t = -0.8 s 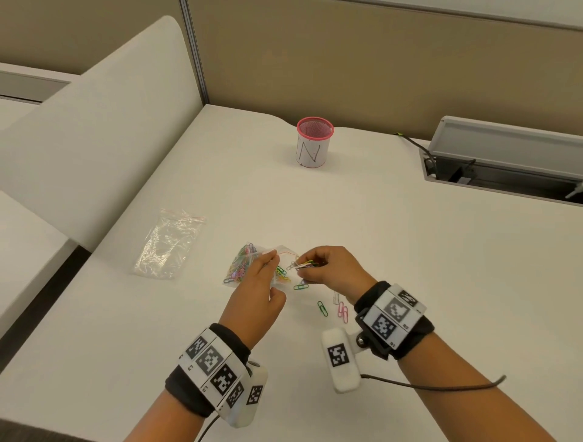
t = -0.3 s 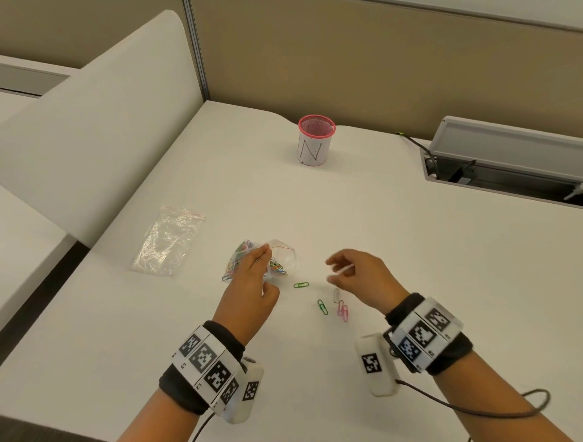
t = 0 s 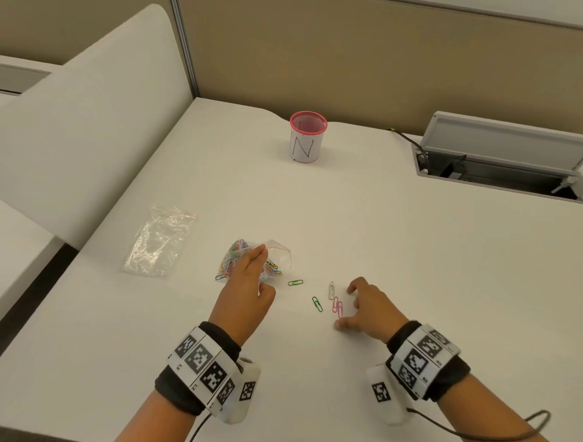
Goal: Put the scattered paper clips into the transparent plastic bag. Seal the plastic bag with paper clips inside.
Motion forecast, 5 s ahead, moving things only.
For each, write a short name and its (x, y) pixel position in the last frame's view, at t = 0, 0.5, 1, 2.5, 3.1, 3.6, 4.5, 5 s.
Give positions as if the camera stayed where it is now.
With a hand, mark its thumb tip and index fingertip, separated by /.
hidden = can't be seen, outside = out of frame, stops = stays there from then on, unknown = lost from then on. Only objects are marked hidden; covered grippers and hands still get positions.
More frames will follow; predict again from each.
clear zip bag of colored paper clips: (252, 261) (247, 260) (246, 261) (244, 259) (243, 262) (241, 261) (306, 271) (306, 284)
pink and white paper clips: (336, 303) (310, 280) hidden hidden hidden hidden hidden hidden
green paper clip: (317, 303) (303, 283) (299, 289) hidden hidden hidden hidden hidden
left hand: (263, 278)/(267, 245) (253, 279)/(257, 245) (252, 279)/(256, 244) (253, 278)/(256, 244) (263, 286)/(263, 250) (259, 287)/(259, 248) (295, 269)/(293, 273) (290, 268)/(290, 251)
right hand: (334, 327)/(348, 292) (305, 287)/(306, 267) (308, 284)/(306, 279) (296, 289)/(294, 282) (290, 279)/(292, 281) (276, 256)/(281, 251) (332, 267)/(328, 250) (335, 272)/(338, 275)

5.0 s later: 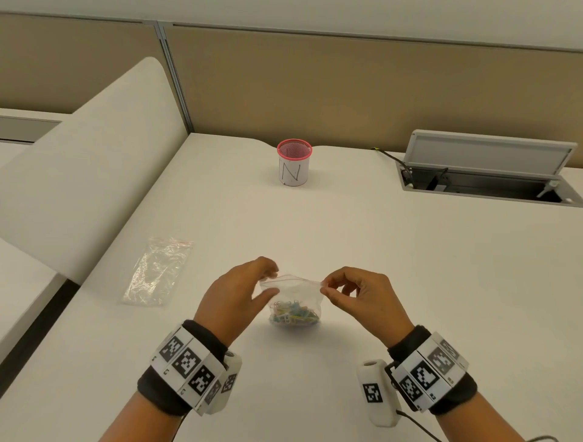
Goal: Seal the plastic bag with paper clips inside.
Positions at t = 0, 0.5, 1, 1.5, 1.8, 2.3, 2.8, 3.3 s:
clear zip bag of colored paper clips: (294, 303) (308, 312) (306, 316) (303, 311) (302, 312) (297, 308) (295, 304) (296, 316)
left hand: (278, 288)/(278, 272) (303, 295)/(302, 295) (308, 301)/(305, 301) (298, 302)/(292, 299) (299, 297)/(294, 299) (287, 306)/(283, 301) (275, 302)/(273, 299) (274, 286)/(272, 287)
right hand: (322, 289)/(323, 292) (319, 296)/(325, 300) (313, 296)/(316, 299) (316, 294)/(318, 295) (309, 293)/(311, 295) (311, 290)/(312, 293) (324, 286)/(315, 276) (324, 288)/(321, 278)

